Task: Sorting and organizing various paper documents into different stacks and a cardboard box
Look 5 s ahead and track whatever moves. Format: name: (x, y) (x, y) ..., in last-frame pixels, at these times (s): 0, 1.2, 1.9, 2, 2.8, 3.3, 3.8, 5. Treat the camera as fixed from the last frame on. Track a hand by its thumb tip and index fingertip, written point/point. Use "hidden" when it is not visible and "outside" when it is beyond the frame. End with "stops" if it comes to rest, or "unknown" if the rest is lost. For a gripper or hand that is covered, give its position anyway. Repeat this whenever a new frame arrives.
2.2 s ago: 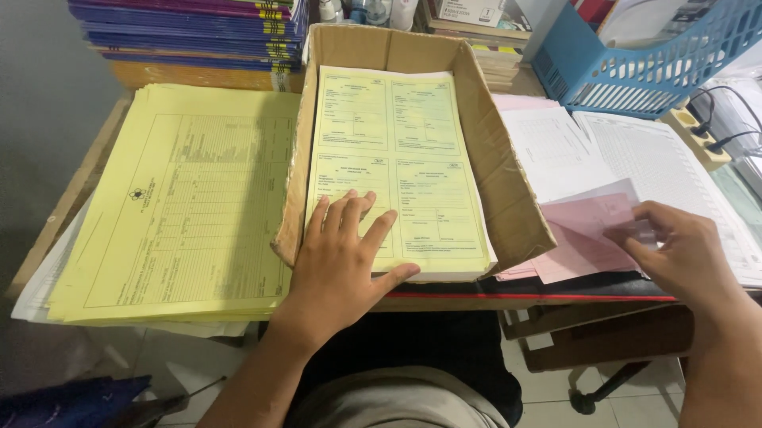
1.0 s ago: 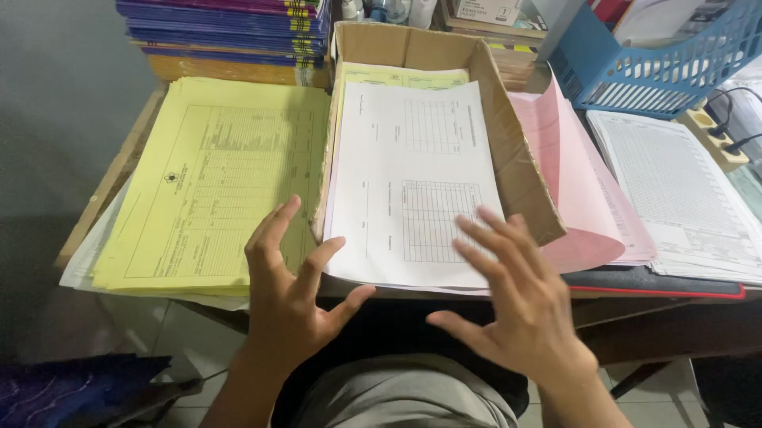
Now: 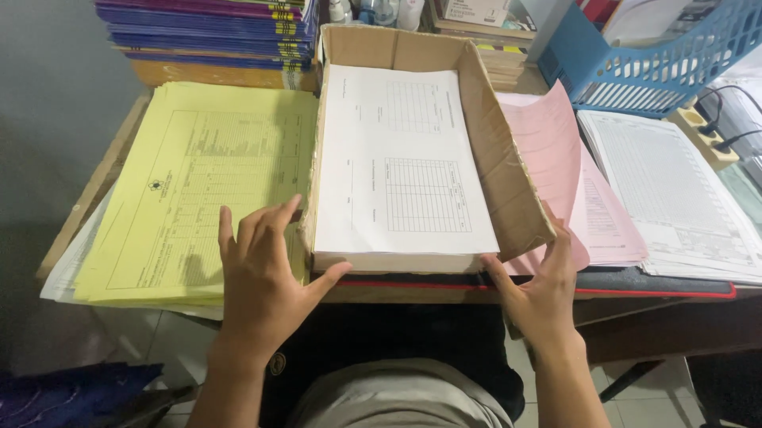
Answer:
white dense grid form: (667, 188) (669, 191) (664, 198) (668, 206) (564, 184) (556, 178) (642, 210) hidden
pink printed sheet: (548, 166) (548, 166) (548, 166) (548, 166) (548, 166) (537, 255) (630, 204) (597, 174)
yellow form with crest: (202, 190) (202, 190) (202, 190) (202, 190) (202, 190) (209, 191) (208, 169) (401, 163)
left hand: (349, 270)/(292, 203) (295, 279)/(268, 224) (296, 277)/(267, 226) (297, 279)/(267, 226) (284, 268)/(262, 222) (243, 267)/(217, 222) (155, 196)/(136, 237) (478, 285)/(455, 219)
right hand: (492, 259)/(540, 212) (676, 249)/(684, 248) (675, 266)/(695, 276) (690, 263)/(697, 267) (513, 266)/(530, 265) (578, 270)/(568, 229) (674, 230)/(693, 229) (628, 255)/(641, 197)

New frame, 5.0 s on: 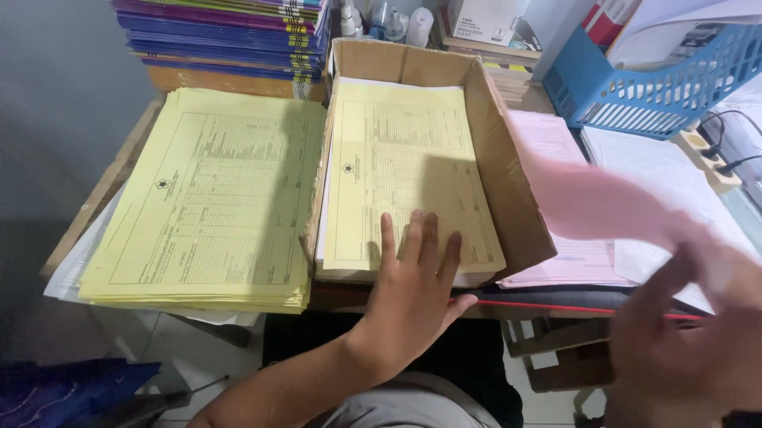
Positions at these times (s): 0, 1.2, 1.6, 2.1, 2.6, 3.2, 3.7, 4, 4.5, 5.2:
white dense grid form: hidden (405, 204) (404, 170) (409, 175) stops
yellow form with crest: (405, 176) (400, 95) hidden hidden hidden hidden hidden hidden hidden hidden
white receipt form: (661, 190) (661, 190) (661, 190) (675, 221) (650, 203) (603, 200) (578, 194) (592, 197) (579, 181) (568, 177)
pink printed sheet: (566, 252) (566, 252) (566, 252) (566, 252) (566, 252) (566, 252) (566, 252) (557, 234) (561, 213) (572, 225)
yellow form with crest: (208, 193) (208, 193) (208, 193) (208, 193) (210, 203) (220, 197) (217, 198) (223, 195) (238, 167) (394, 190)
left hand: (478, 300)/(457, 233) (376, 304)/(329, 287) (372, 266)/(320, 246) (301, 300)/(253, 208) (285, 280)/(275, 224) (257, 295)/(275, 235) (231, 303)/(277, 242) (227, 295)/(266, 248) (200, 196)/(205, 163) (483, 279)/(493, 236)
right hand: (629, 277)/(644, 219) (481, 317)/(485, 283) (495, 268)/(525, 243) (644, 295)/(654, 270) (673, 261)/(695, 248) (540, 267)/(559, 246) (549, 268)/(551, 246) (568, 267)/(561, 244) (574, 253)/(576, 267) (583, 255)/(600, 259)

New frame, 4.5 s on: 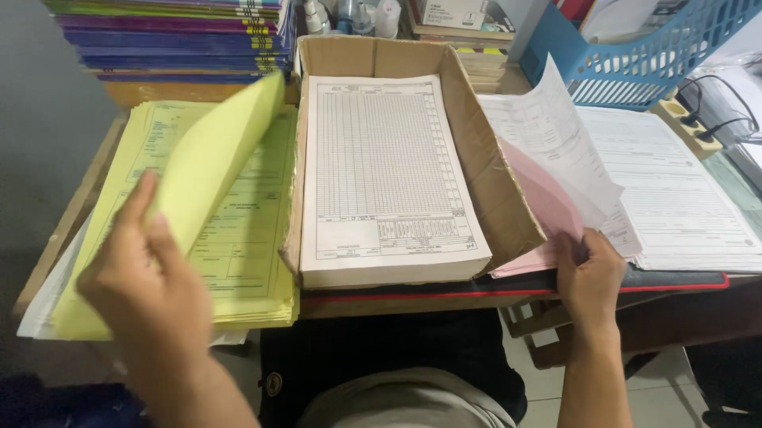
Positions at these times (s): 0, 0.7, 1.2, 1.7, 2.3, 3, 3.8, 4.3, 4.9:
white receipt form: (560, 160) (548, 157) (564, 152) (414, 143) (402, 199) (389, 194) (379, 161) (382, 170) (382, 170)
pink printed sheet: (542, 196) (553, 208) (540, 182) (315, 218) (309, 192) hidden hidden hidden hidden
yellow form with crest: (202, 178) (369, 188) (386, 171) (380, 138) (370, 87) (370, 87) hidden hidden hidden
yellow four-panel form: (244, 232) (244, 232) (244, 232) (244, 232) (244, 232) (244, 232) (244, 232) (244, 232) (192, 204)
left hand: (161, 214)/(163, 178) (469, 271)/(474, 225) (425, 289)/(401, 221) (359, 288)/(317, 258) (337, 284)/(318, 268) (353, 309)/(301, 285) (325, 263)/(256, 227) (248, 297)/(180, 219) (289, 289)/(250, 218)
right hand: (562, 233)/(565, 247) (570, 235)/(588, 238) (601, 212)/(601, 222) (422, 254)/(406, 232) (433, 315)/(466, 245) (424, 293)/(448, 235) (451, 258)/(533, 226) (620, 252)/(661, 220) (653, 237)/(660, 221)

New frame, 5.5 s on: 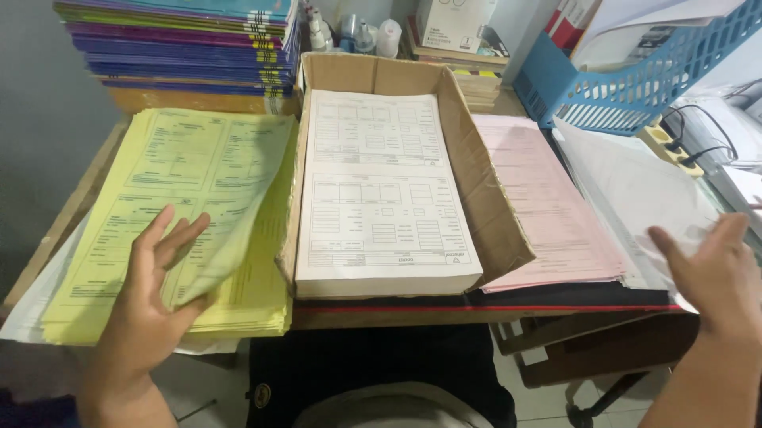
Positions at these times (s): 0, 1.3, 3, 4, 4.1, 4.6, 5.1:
yellow four-panel form: (190, 204) (175, 201) (383, 205) (299, 298) stops
white two-table form: (643, 196) (546, 191) (545, 192) (395, 179) (399, 211) (393, 220) (393, 224)
pink printed sheet: (545, 200) (502, 278) (539, 268) (269, 212) (277, 230) (269, 242) (304, 266)
left hand: (201, 301)/(176, 204) (192, 254)/(185, 239) (426, 325)/(395, 233) outside outside/(330, 387) (281, 359)/(293, 339) (262, 323)/(276, 342)
right hand: (659, 225)/(715, 226) (504, 269)/(527, 234) (577, 264)/(566, 257) (354, 276)/(334, 245) (360, 312)/(333, 273) (450, 348)/(470, 264) (456, 354)/(456, 307)

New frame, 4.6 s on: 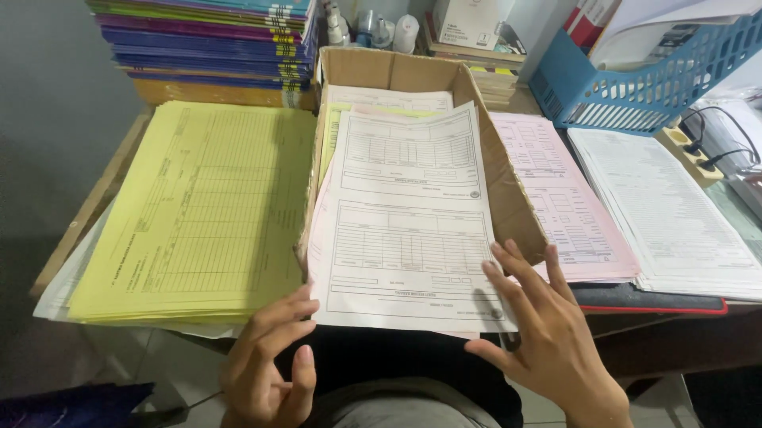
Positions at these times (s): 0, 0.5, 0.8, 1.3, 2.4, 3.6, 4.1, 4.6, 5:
yellow four-panel form: (333, 121) (333, 121) (333, 121) (393, 111) hidden hidden hidden hidden hidden
white two-table form: (411, 216) (406, 221) (404, 223) (402, 217) (399, 178) stops
pink printed sheet: (321, 226) (314, 252) (316, 248) (319, 245) hidden hidden hidden hidden hidden
white checklist form: (664, 208) (664, 208) (664, 208) (664, 208) (664, 208) (660, 209) (654, 212) (636, 207) (579, 216)
white checklist form: hidden hidden hidden hidden hidden hidden hidden (648, 261) (646, 231)
left hand: (302, 346)/(313, 328) (282, 313)/(294, 331) (305, 288)/(310, 310) (338, 339)/(283, 297) (301, 281)/(229, 210) (226, 275)/(226, 227) (233, 275)/(225, 230) (231, 273)/(228, 235) (227, 266)/(223, 234)
right hand: (463, 342)/(485, 261) (469, 348)/(470, 303) (472, 331)/(475, 300) (462, 318)/(465, 297) (570, 273)/(611, 265) (655, 258)/(659, 251) (724, 239)/(717, 262) (668, 249)/(701, 241) (548, 268)/(553, 278)

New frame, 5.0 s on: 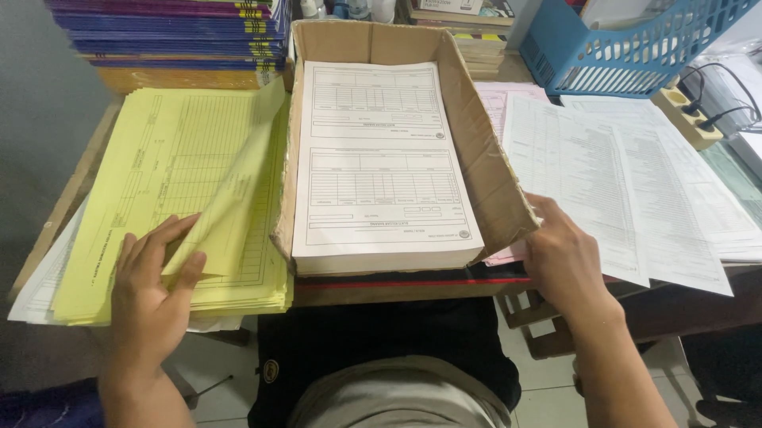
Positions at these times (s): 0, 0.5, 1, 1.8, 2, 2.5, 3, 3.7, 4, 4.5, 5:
yellow lined table form: (181, 190) (267, 119) (396, 158) (353, 80) (353, 80) (353, 80) (353, 80) hidden hidden hidden hidden
white checklist form: (569, 184) (573, 183) (562, 153) (426, 135) (392, 158) (377, 197) (380, 203) (370, 152) stops
pink printed sheet: (494, 113) (495, 113) (543, 184) (349, 148) (288, 204) (287, 207) hidden hidden hidden hidden hidden
white checklist form: (667, 202) (667, 202) (667, 202) (667, 202) (667, 202) (667, 202) (667, 202) (667, 202) (667, 202) (632, 193) (648, 198)
left hand: (202, 256)/(196, 223) (229, 202)/(219, 171) (478, 276)/(427, 203) (383, 271)/(353, 240) (293, 295)/(271, 300) (340, 309)/(307, 275) (331, 304)/(300, 304) (329, 256)/(284, 271) (317, 267)/(256, 290) (267, 275)/(231, 224) (236, 270)/(225, 226)
right hand: (538, 240)/(544, 250) (505, 240)/(511, 255) (585, 207)/(567, 194) (410, 219)/(382, 186) (359, 263)/(316, 231) (436, 302)/(461, 236) (434, 315)/(440, 280) (424, 247)/(412, 223) (478, 281)/(491, 256) (629, 262)/(631, 236) (635, 265)/(646, 250)

